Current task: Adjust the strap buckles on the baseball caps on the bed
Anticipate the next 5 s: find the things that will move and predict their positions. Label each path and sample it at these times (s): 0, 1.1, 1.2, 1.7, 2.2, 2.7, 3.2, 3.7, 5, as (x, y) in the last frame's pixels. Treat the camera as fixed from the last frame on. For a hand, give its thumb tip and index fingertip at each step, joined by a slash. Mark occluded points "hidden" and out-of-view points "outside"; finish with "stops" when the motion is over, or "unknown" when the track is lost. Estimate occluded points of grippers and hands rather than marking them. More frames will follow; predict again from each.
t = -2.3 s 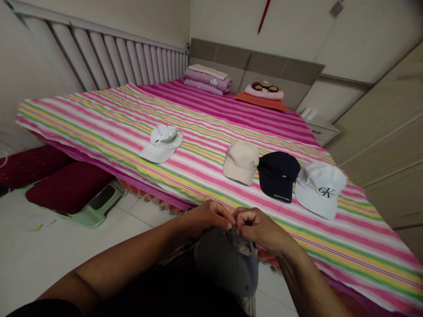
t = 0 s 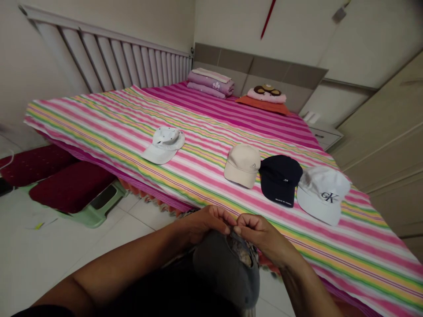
gray baseball cap: (226, 267) (227, 268) (226, 266) (222, 265) (220, 264) (219, 258) (217, 254) (218, 255) (227, 265)
left hand: (230, 233)/(236, 225) (238, 240)/(240, 225) (237, 238)/(238, 224) (238, 234)/(239, 222) (234, 230)/(236, 218) (230, 211)/(227, 217) (229, 220)/(226, 222) (220, 213)/(217, 213) (239, 234)/(236, 219)
right hand: (233, 226)/(246, 233) (241, 224)/(246, 232) (241, 221)/(245, 230) (237, 220)/(248, 227) (237, 218)/(237, 229) (235, 218)/(241, 227) (225, 230)/(233, 221) (231, 225)/(233, 223) (241, 219)/(242, 227)

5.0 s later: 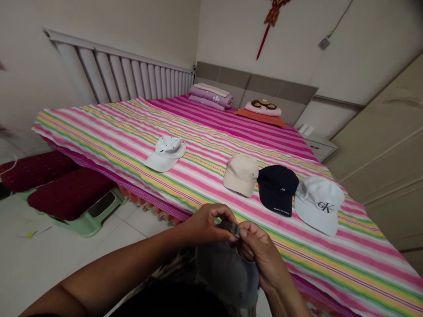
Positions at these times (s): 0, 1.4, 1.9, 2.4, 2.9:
gray baseball cap: (226, 271) (221, 269) (219, 268) (216, 266) (216, 265)
left hand: (238, 240)/(235, 226) (235, 239)/(233, 225) (232, 232)/(234, 226) (226, 228)/(229, 223) (225, 226)/(227, 224)
right hand: (240, 226)/(241, 234) (237, 224)/(237, 236) (232, 225)/(235, 234) (228, 225)/(231, 234) (227, 224)/(230, 233)

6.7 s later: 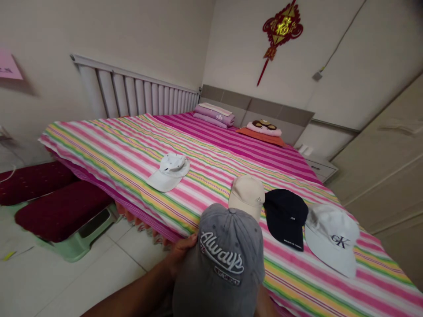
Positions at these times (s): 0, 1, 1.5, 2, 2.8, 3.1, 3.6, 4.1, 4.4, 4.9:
gray baseball cap: (221, 262) (216, 257) (214, 262) (200, 254) (219, 168) (215, 179) (216, 184) (215, 182) (218, 185) (219, 185)
left hand: (199, 240)/(210, 235) (192, 234)/(203, 223) (187, 257)/(200, 239) (180, 236)/(187, 224) (207, 165)/(209, 166) (206, 180)/(205, 178) (206, 182)/(206, 180) (205, 177)/(204, 177) (223, 175)/(221, 175) (225, 178)/(223, 177)

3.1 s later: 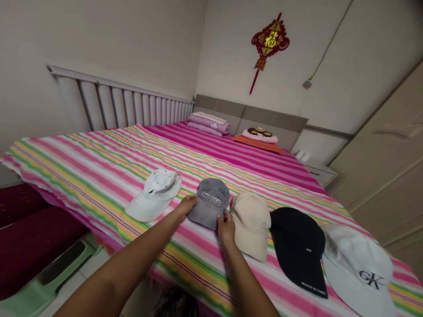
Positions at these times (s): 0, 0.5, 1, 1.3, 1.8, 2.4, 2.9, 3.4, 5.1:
gray baseball cap: (210, 202) (212, 208) (210, 207) (214, 210) (215, 209) (213, 206) stops
white cap with brass buckle: (155, 194) (155, 194) (155, 194) (155, 194) (155, 194) (155, 194) (155, 194) (155, 194) (155, 242)
left hand: (200, 202)/(199, 199) (200, 205)/(200, 202) (199, 199)/(197, 198) (219, 194)/(218, 194) (223, 197)/(220, 196) (221, 187)/(224, 186) (221, 183)/(222, 183) (221, 180)/(222, 179) (137, 236)/(149, 223)
right hand: (218, 214)/(221, 209) (220, 224)/(224, 219) (215, 227)/(217, 219) (205, 240)/(203, 231) (206, 241)/(202, 231) (207, 235)/(201, 224) (210, 233)/(204, 222) (210, 233)/(205, 222) unknown

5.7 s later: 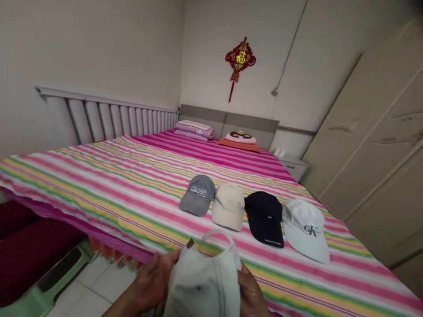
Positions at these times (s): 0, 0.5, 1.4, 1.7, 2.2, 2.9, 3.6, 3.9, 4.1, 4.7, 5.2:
white cap with brass buckle: (205, 282) outside outside outside outside outside outside outside outside outside outside
left hand: (164, 260)/(186, 254) (205, 273)/(211, 271) (221, 271)/(223, 272) (224, 270)/(223, 271) (224, 271)/(226, 260) (218, 281)/(222, 268) (209, 253)/(219, 252) (210, 251)/(218, 250) (210, 252)/(218, 251) (209, 256)/(218, 253) (215, 266)/(220, 258)
right hand: (233, 270)/(221, 247) (278, 295)/(256, 284) (284, 290)/(263, 286) (276, 288)/(264, 288) (272, 279)/(267, 281) (269, 276)/(265, 284) (241, 266)/(245, 277) (235, 264)/(241, 277) (232, 265)/(235, 279) (230, 269)/(234, 284) (228, 275)/(231, 287)

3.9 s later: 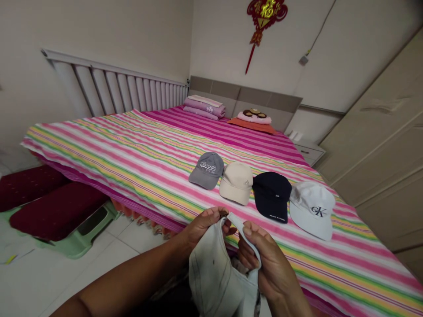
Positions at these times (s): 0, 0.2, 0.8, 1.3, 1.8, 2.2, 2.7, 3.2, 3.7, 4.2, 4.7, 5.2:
white cap with brass buckle: (220, 275) (220, 275) (217, 275) (221, 281) (216, 282) (218, 284) (217, 286) (216, 283) stops
left hand: (219, 214)/(226, 215) (220, 215)/(226, 216) (219, 218)/(226, 217) (224, 226)/(228, 221) (225, 229)/(229, 222) (227, 232)/(230, 225) (229, 234)/(232, 229) (228, 232)/(230, 227) (225, 231)/(228, 227) (224, 230)/(225, 227) (225, 234)/(227, 229) (224, 234)/(227, 230)
right hand: (244, 226)/(247, 238) (240, 227)/(242, 239) (238, 230)/(240, 242) (236, 234)/(237, 243) (235, 230)/(238, 243) (233, 233)/(237, 246) (234, 234)/(238, 248) (233, 232)/(236, 247) (232, 232)/(235, 247) (236, 232)/(231, 241) (231, 236)/(233, 248) (232, 237)/(232, 248)

